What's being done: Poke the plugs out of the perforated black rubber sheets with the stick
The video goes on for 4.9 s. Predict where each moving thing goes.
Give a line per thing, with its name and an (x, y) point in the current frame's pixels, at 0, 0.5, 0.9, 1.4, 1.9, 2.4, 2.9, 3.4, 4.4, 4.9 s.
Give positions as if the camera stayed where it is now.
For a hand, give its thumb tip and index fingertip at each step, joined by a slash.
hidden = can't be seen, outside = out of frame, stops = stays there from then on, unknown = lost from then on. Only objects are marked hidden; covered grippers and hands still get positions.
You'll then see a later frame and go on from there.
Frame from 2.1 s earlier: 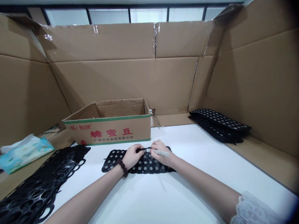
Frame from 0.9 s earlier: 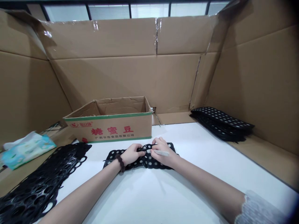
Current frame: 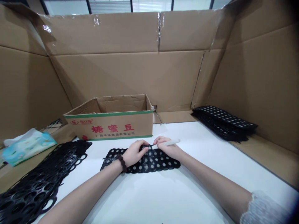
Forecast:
white stick tool: (165, 144) (163, 146) (161, 151) (164, 147) (166, 146) (162, 151) (164, 148) stops
left hand: (148, 148)/(149, 146) (150, 149)/(148, 150) (149, 151)/(147, 153) (149, 149)/(147, 150) (150, 155)/(149, 155) (150, 152)/(146, 154) (149, 151)/(147, 151) (149, 159)/(147, 156) (146, 155)/(145, 156) (147, 154)/(145, 156)
right hand: (159, 144)/(158, 150) (156, 145)/(158, 152) (152, 147)/(155, 155) (156, 145)/(159, 154) (159, 149)/(164, 156) (153, 148)/(157, 155) (157, 150)/(163, 159) (154, 151)/(158, 160) (153, 148)/(157, 158) (152, 147)/(156, 157)

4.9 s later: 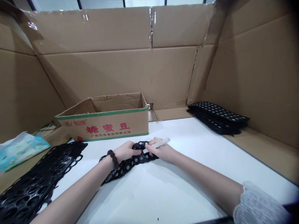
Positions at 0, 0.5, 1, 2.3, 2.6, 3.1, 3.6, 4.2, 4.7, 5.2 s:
perforated black rubber sheet: (133, 161) (134, 166) (133, 165) (131, 163) (134, 163) (133, 163) (133, 165) (128, 166) stops
white stick tool: (157, 145) (159, 144) (159, 146) (157, 145) (158, 144) (158, 145) (154, 152) (157, 144) stops
left hand: (143, 152)/(141, 154) (143, 160)/(144, 160) (140, 159)/(141, 160) (140, 157)/(142, 154) (140, 157)/(143, 154) (141, 156)/(142, 155) (146, 153)/(143, 154) (142, 159)/(140, 159) (141, 161)/(140, 161) (143, 159)/(142, 160)
right hand: (147, 145)/(152, 154) (148, 145)/(155, 155) (149, 143)/(150, 148) (147, 144)/(146, 143) (149, 145)/(149, 149) (149, 146)/(149, 151) (147, 148)/(149, 150) (150, 143)/(148, 147) (152, 137)/(144, 149) (152, 138)/(146, 147)

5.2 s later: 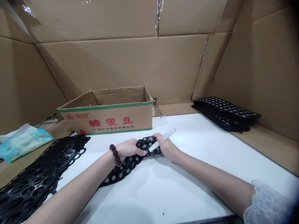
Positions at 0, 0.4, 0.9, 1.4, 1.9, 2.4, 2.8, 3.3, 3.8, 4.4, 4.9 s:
perforated black rubber sheet: (132, 161) (133, 161) (132, 162) (132, 159) (133, 155) (129, 155) stops
white stick tool: (162, 139) (162, 142) (156, 144) (163, 136) (166, 135) (161, 139) (157, 143) (155, 142) (154, 135) (154, 135) (158, 126)
left hand: (148, 154)/(147, 155) (149, 152)/(146, 154) (147, 150)/(144, 153) (147, 141)/(140, 147) (153, 142)/(153, 141) (156, 148)/(155, 149) (153, 150)/(152, 138) (149, 147)/(151, 144) (145, 138)/(145, 141) (148, 142)/(146, 146) (151, 139)/(151, 146)
right hand: (158, 133)/(151, 142) (156, 136)/(152, 142) (151, 140)/(152, 141) (159, 131)/(153, 140) (161, 128)/(151, 135) (154, 136)/(149, 139) (156, 138)/(155, 144) (150, 143)/(156, 141) (153, 138)/(159, 133) (155, 136)/(159, 131) (158, 132)/(168, 120)

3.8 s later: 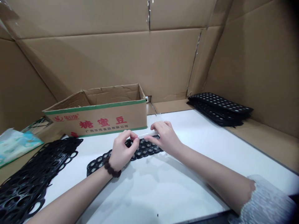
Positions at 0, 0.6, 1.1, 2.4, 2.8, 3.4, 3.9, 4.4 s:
white stick tool: (147, 135) (147, 135) (150, 125) (145, 133) (150, 134) (153, 133) (151, 124) (140, 124)
left hand: (137, 139)/(137, 142) (141, 142)/(139, 146) (143, 139)/(144, 146) (148, 148)/(149, 160) (151, 149)/(153, 162) (155, 150)/(158, 165) (154, 139)/(158, 147) (142, 136)/(149, 138)
right hand: (146, 138)/(152, 132) (148, 135)/(152, 130) (151, 132)/(160, 118) (143, 123)/(141, 130) (149, 124)/(146, 131) (151, 120)/(149, 125) (150, 116)/(145, 122) (138, 118)/(137, 127)

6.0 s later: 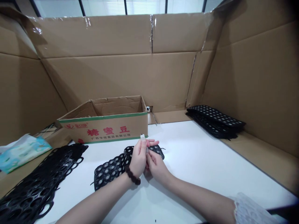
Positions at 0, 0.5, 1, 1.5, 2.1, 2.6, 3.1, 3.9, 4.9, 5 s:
white stick tool: (145, 145) (143, 142) (137, 143) (138, 143) (140, 143) (137, 144) (140, 145) (144, 142) (148, 142) (149, 141)
left hand: (145, 140)/(152, 146) (144, 139)/(151, 144) (137, 135)/(142, 141) (138, 139)/(143, 145) (141, 141)/(145, 146) (134, 133)/(139, 137) (138, 136)/(141, 141) (143, 137)/(146, 142) (141, 146)/(140, 147) (143, 147)/(142, 148)
right hand: (145, 153)/(145, 161) (143, 149)/(141, 155) (143, 155)/(143, 161) (145, 154)/(143, 160) (144, 154)/(143, 161) (143, 155)/(141, 161) (144, 153)/(144, 162) (145, 151)/(148, 161) (154, 139)/(151, 140) (152, 142)/(149, 142)

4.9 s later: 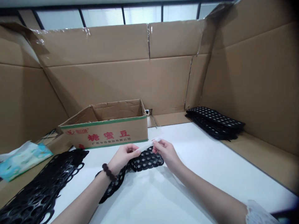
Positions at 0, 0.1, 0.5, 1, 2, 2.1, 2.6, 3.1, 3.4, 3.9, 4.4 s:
white stick tool: (148, 146) (149, 145) (151, 145) (152, 147) (153, 154) (153, 156) (154, 155) (154, 157) (153, 158) (155, 155) (161, 140)
left hand: (141, 150)/(140, 152) (143, 152)/(142, 152) (149, 155)/(145, 158) (149, 157)/(145, 160) (152, 165)/(152, 173) (153, 166)/(152, 174) (154, 163)/(154, 173) (154, 164)/(154, 175) (153, 163)/(154, 175) (155, 164)/(158, 177) (143, 151)/(148, 156)
right hand: (154, 143)/(151, 144) (151, 145)/(149, 146) (148, 149)/(148, 154) (152, 144)/(152, 153) (151, 144)/(152, 147) (153, 141)/(153, 148) (157, 142)/(154, 151) (156, 144)/(154, 152) (155, 144)/(153, 152) (154, 140)/(152, 150) (162, 135)/(160, 140)

